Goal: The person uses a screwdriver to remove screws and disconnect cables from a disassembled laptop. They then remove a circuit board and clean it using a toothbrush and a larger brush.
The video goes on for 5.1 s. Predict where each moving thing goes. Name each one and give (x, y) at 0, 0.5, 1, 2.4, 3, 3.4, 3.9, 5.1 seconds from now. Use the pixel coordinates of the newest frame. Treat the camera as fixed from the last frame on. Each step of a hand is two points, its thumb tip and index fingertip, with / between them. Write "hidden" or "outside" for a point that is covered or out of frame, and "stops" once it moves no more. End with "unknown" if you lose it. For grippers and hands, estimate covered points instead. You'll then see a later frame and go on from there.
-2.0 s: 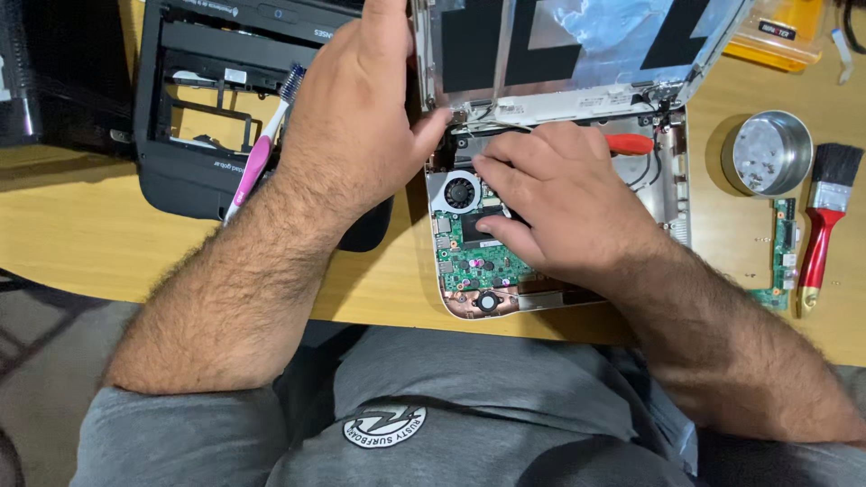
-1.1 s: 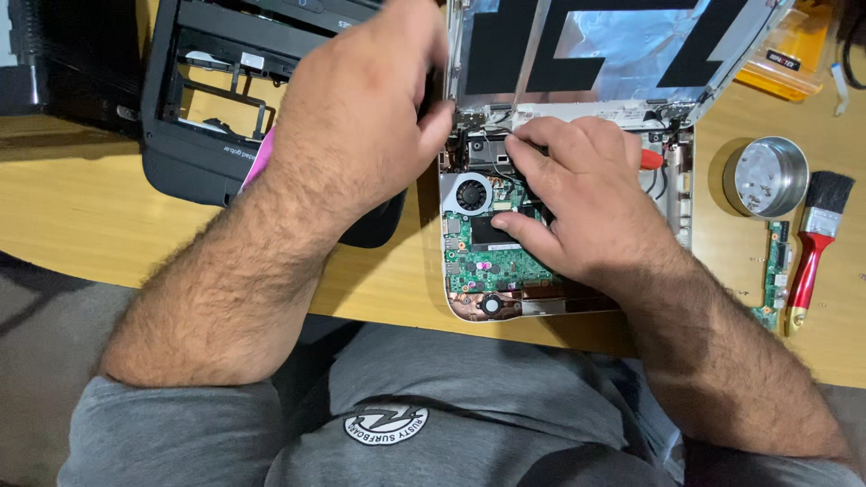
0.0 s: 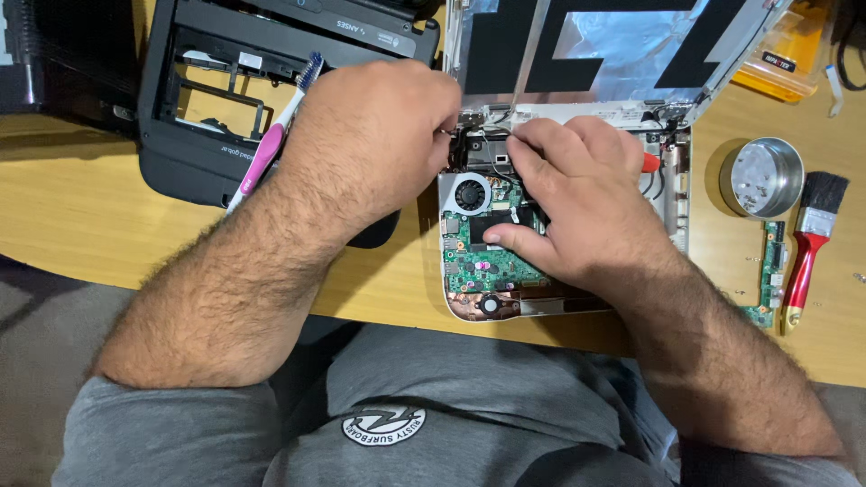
red and orange screwdriver: (647, 162) (629, 174) (611, 185) (584, 163) (510, 174) (506, 171) (511, 164) (521, 214)
black hinge cable: (487, 157) (481, 152) (479, 149) (477, 149) (454, 141) (456, 144) (461, 144) (482, 159)
left hand: (448, 136)/(430, 134) (449, 153)/(437, 133) (448, 148)/(434, 135) (410, 126)/(423, 138) (415, 137)/(428, 135) (415, 135)/(428, 133) (431, 142)/(436, 134) (427, 180)/(439, 189)
right hand: (487, 243)/(514, 144) (499, 230)/(511, 141) (561, 171)/(558, 147) (587, 186)/(596, 164) (520, 190)/(542, 190) (510, 182)/(519, 164) (518, 176)/(517, 168) (488, 202)/(514, 196)

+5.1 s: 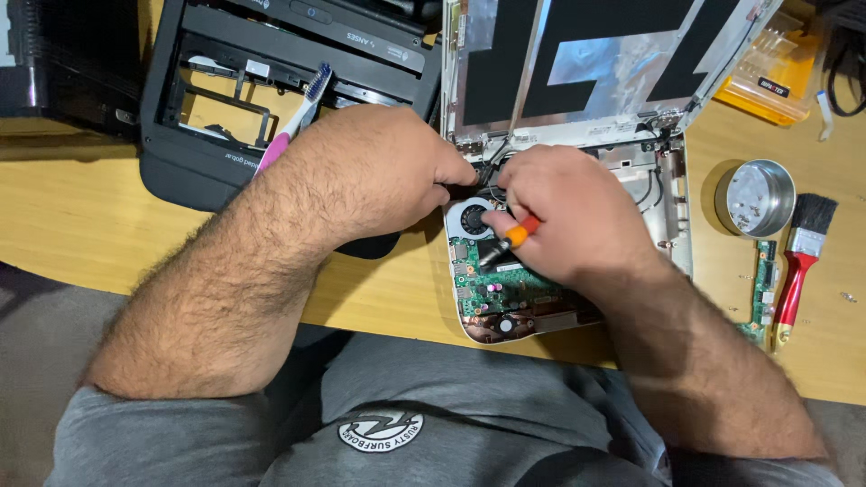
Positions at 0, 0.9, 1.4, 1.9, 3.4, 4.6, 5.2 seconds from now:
red and orange screwdriver: (524, 229) (525, 217) (520, 217) (539, 220) (537, 206) (538, 199) (651, 153)
open white laptop with exposed motherboard: (566, 193) (564, 194) (566, 195) (564, 195) (564, 197) (571, 195) (588, 196)
left hand: (433, 194)/(444, 203) (399, 186)/(430, 198) (403, 188)/(446, 184) (403, 191)/(431, 196) (418, 189)/(450, 180) (436, 168)/(446, 171) (404, 193)/(457, 166)
right hand: (491, 216)/(517, 211) (526, 215)/(535, 216) (515, 209)/(523, 218) (499, 199)/(495, 192) (528, 206)/(508, 201) (518, 201)/(525, 202) (616, 170)/(643, 155)

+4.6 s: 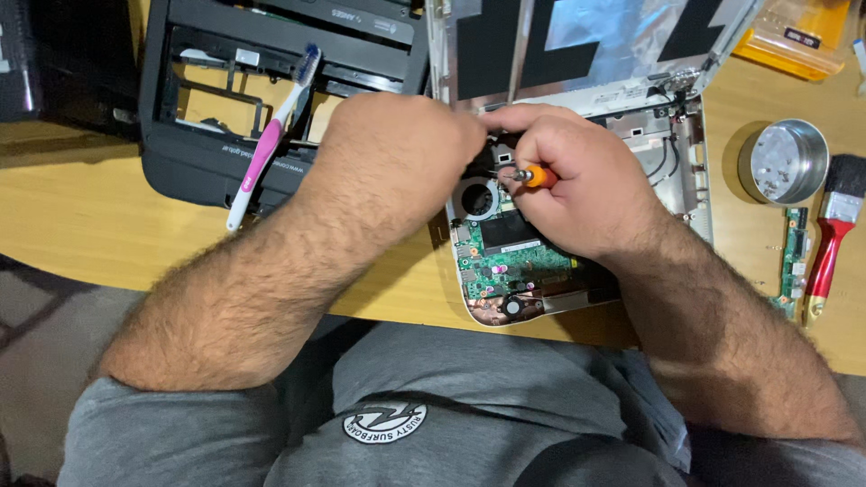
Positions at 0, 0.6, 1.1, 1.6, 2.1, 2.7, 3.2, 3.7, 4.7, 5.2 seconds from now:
red and orange screwdriver: (539, 176) (661, 119) (626, 117) (624, 128) (622, 129) (674, 131) (654, 135) (673, 131) hidden hidden
black hinge cable: (490, 149) (480, 152) (469, 145) (466, 145) (466, 144) (491, 162) (480, 163) (481, 162) stops
left hand: (432, 149)/(443, 152) (401, 177)/(456, 146) (433, 167)/(420, 164) (415, 108)/(410, 111) (425, 138)/(435, 135) (460, 169)/(443, 162) (439, 147)/(428, 138) (444, 168)/(418, 160) (462, 145)/(447, 149) (453, 157)/(460, 165)
right hand: (518, 179)/(525, 179) (623, 140)/(653, 121) (623, 129)/(618, 107) (626, 144)/(631, 123) (624, 145)/(631, 117) (535, 203)/(535, 181) (527, 192)/(550, 196) (534, 175)/(542, 175) (552, 163)/(545, 157) (527, 172)/(513, 166)

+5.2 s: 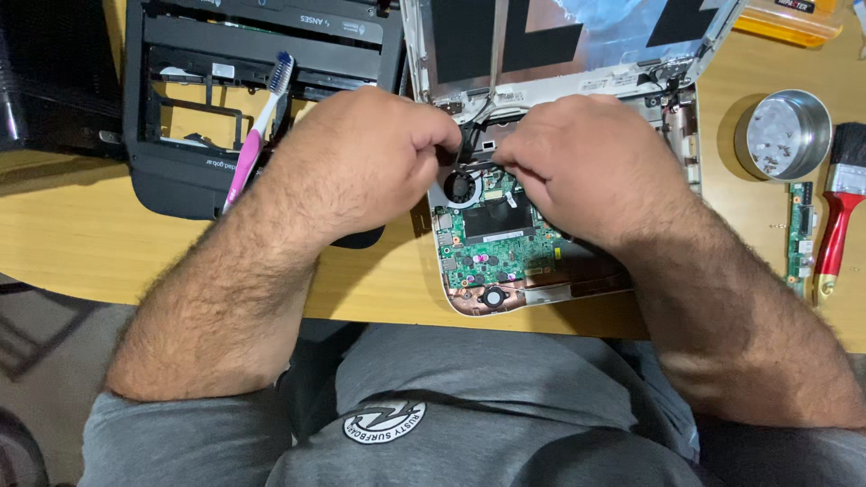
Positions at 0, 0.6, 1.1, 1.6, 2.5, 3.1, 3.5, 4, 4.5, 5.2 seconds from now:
left hand: (436, 158)/(444, 165) (418, 168)/(425, 177) (426, 166)/(419, 174) (430, 167)/(415, 169) (430, 173)/(408, 161) (440, 150)/(421, 158) (420, 174)/(411, 184) (432, 190)/(418, 182) (433, 186)/(420, 180) (434, 198)/(443, 194)
right hand: (513, 167)/(500, 161) (505, 165)/(504, 162) (516, 173)/(491, 161) (540, 176)/(507, 157) (523, 176)/(520, 169) (509, 180)/(503, 169) (514, 183)/(491, 170) (510, 189)/(489, 173) (511, 178)/(512, 180) (499, 194)/(486, 174)

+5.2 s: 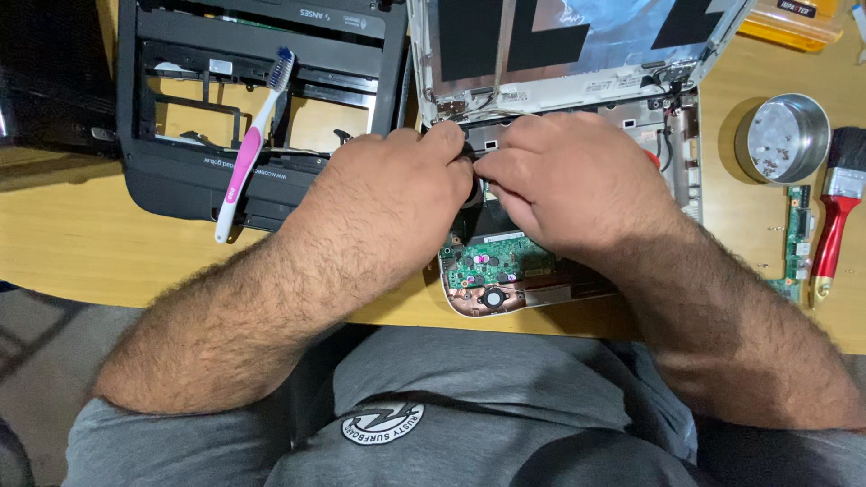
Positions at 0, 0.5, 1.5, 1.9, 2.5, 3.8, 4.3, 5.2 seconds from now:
red and orange screwdriver: (651, 160) (642, 158) (629, 152) (626, 150) (630, 151) (620, 153) stops
black hinge cable: (472, 154) (465, 155) (454, 139) (453, 140) (457, 138) (441, 146) (453, 123) (453, 123)
left hand: (434, 197)/(443, 193) (425, 174)/(414, 176) (446, 135)/outside (440, 132)/outside (437, 141)/outside (413, 109)/outside (419, 106)/(420, 6) (427, 79)/(417, 51)
right hand: (500, 193)/(487, 173) (498, 189)/(481, 171) (487, 199)/(475, 170) (487, 199)/(484, 179) (482, 196)/(485, 178) (482, 215)/(449, 178) (492, 200)/(475, 174) (631, 164)/(629, 140)

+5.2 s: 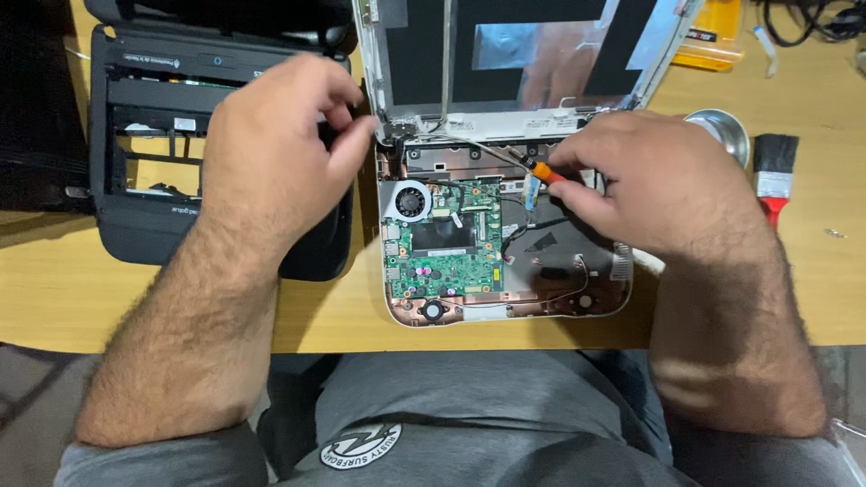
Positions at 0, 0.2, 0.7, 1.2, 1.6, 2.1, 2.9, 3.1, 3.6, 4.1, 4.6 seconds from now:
red and orange screwdriver: (552, 177) (549, 176) (547, 177) (551, 180) (572, 213) (546, 217) (559, 191) (559, 191) (564, 176) (585, 147) (567, 195)
gray display cable with blue connector: (497, 154) (497, 154) (497, 154) (497, 154) (497, 154) (497, 154) (500, 153) (496, 149) (500, 144) (497, 117) (495, 133)
left hand: (363, 125)/(349, 103) (404, 195)/(409, 184) (414, 232)/(404, 243) (419, 241)/(429, 220) (413, 231)/(423, 210) (412, 225)/(418, 206) (417, 234)/(426, 211) (417, 235)/(426, 211) (416, 232)/(426, 200) (417, 234)/(426, 203) (416, 237)/(422, 214)
right hand: (561, 185)/(559, 163) (564, 186)/(566, 164) (560, 189)/(564, 163) (562, 187)/(568, 185) (566, 222)/(533, 216) (536, 226)/(522, 219) (539, 213)/(540, 188) (544, 213)/(518, 169) (548, 197)/(545, 163) (562, 146)/(556, 141) (543, 206)/(543, 191)

